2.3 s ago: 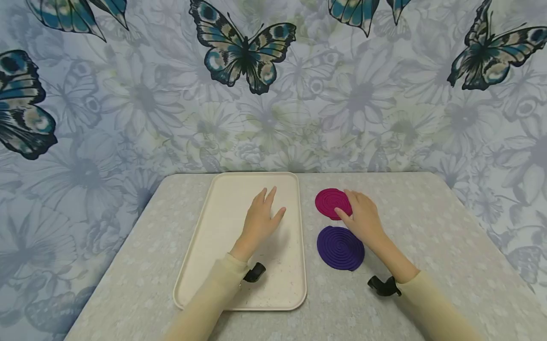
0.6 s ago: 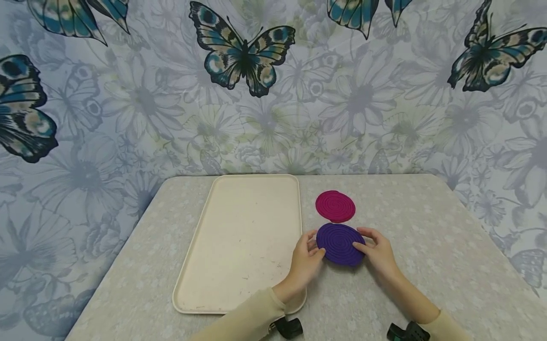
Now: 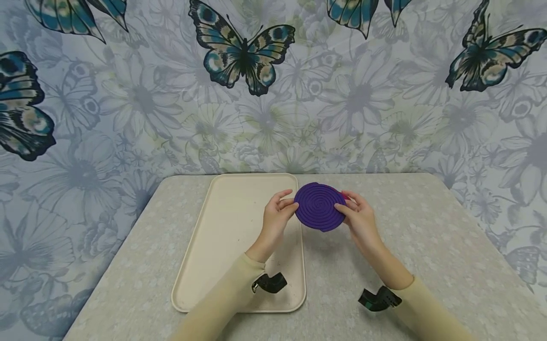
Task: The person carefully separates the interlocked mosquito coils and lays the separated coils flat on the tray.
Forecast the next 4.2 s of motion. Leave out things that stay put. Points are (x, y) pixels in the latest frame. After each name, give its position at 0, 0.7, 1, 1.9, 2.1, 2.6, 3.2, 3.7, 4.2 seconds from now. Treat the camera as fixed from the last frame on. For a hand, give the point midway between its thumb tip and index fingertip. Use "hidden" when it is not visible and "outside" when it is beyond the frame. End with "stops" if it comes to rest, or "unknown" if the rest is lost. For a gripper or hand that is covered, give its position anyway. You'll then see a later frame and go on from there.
purple mosquito coil: (320, 207) (304, 194) (309, 192) (299, 192) (299, 192) (301, 192) (302, 193) (289, 183) (286, 184)
purple mosquito coil: (320, 207) (305, 194) (310, 192) (307, 190) (307, 190) (312, 189) (322, 190) (323, 180) (321, 182)
left hand: (288, 198) (294, 199) (297, 198) (299, 202) (299, 204) (296, 200) (289, 198) (274, 193) (266, 185)
right hand: (331, 198) (308, 192) (304, 194) (299, 193) (299, 193) (307, 194) (313, 187) (319, 186) (321, 183)

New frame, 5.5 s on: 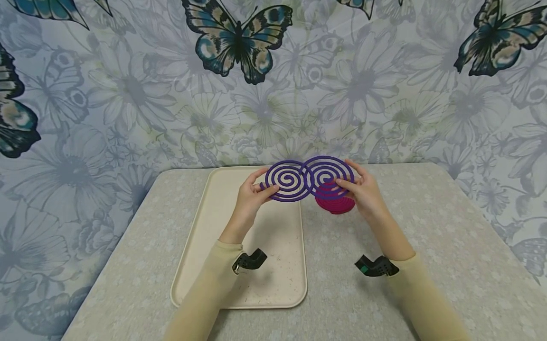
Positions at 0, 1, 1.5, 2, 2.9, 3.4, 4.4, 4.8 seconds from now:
purple mosquito coil: (287, 181) (271, 171) (252, 180) (240, 186) (233, 193) stops
purple mosquito coil: (328, 177) (329, 176) (327, 179) (324, 181) (313, 191) (285, 188) (269, 192) (270, 191)
left hand: (267, 178) (249, 171) (234, 181) (222, 187) (208, 191) (212, 188) (217, 187) (227, 187)
right hand: (333, 169) (335, 171) (335, 172) (330, 175) (317, 184) (290, 181) (279, 183) (298, 183)

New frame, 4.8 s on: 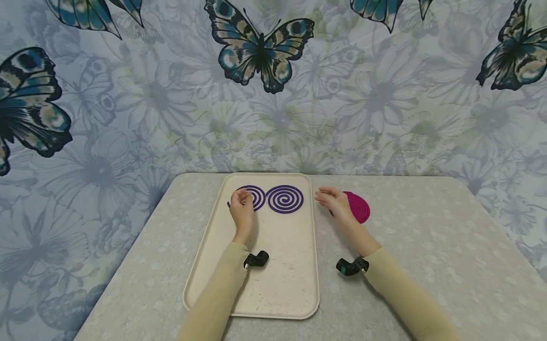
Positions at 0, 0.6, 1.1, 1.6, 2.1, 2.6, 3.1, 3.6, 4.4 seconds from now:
magenta mosquito coil: (350, 207) (350, 207) (349, 208) (350, 209) (350, 211) (340, 202) (320, 200) stops
magenta mosquito coil: (351, 207) (351, 207) (350, 208) (351, 209) (351, 211) (341, 202) (321, 200) (320, 199) (325, 197)
left hand: (242, 193) (302, 202) (329, 208) (329, 207) (324, 204) (314, 199) (294, 197) (297, 200) (311, 206)
right hand: (312, 191) (356, 196) (360, 201) (363, 200) (355, 201) (346, 195) (327, 195) (329, 192) (319, 196)

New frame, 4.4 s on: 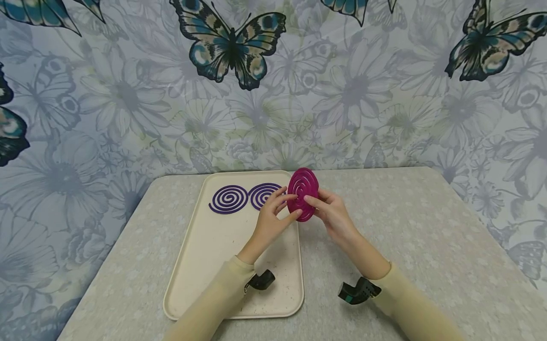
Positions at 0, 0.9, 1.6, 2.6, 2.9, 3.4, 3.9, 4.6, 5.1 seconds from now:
magenta mosquito coil: (302, 194) (293, 190) (289, 192) (289, 194) (280, 184) (288, 185) stops
magenta mosquito coil: (304, 194) (298, 189) (302, 189) (309, 185) (308, 178) (318, 177) (319, 180) (317, 179) (320, 174)
left hand: (291, 203) (294, 203) (288, 201) (280, 195) (273, 190) (278, 191) (273, 190) (264, 186) (264, 184)
right hand: (299, 193) (291, 194) (292, 195) (308, 188) (307, 187) (317, 186) (324, 180) (321, 181) (327, 175)

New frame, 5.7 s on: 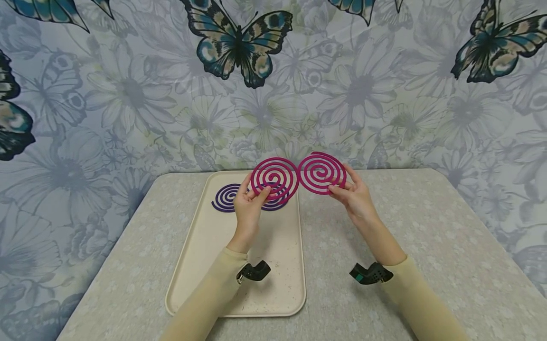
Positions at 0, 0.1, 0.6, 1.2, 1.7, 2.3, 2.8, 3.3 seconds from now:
magenta mosquito coil: (274, 181) (274, 181) (258, 192) (234, 218) (226, 232) stops
magenta mosquito coil: (321, 173) (321, 173) (316, 177) (310, 182) (307, 185) (289, 206) (277, 225) (272, 234)
left hand: (254, 179) (254, 179) (238, 190) (215, 212) (208, 226) (192, 221) (189, 220) (188, 219)
right hand: (330, 174) (330, 174) (326, 178) (317, 182) (314, 184) (295, 202) (282, 219) (280, 224)

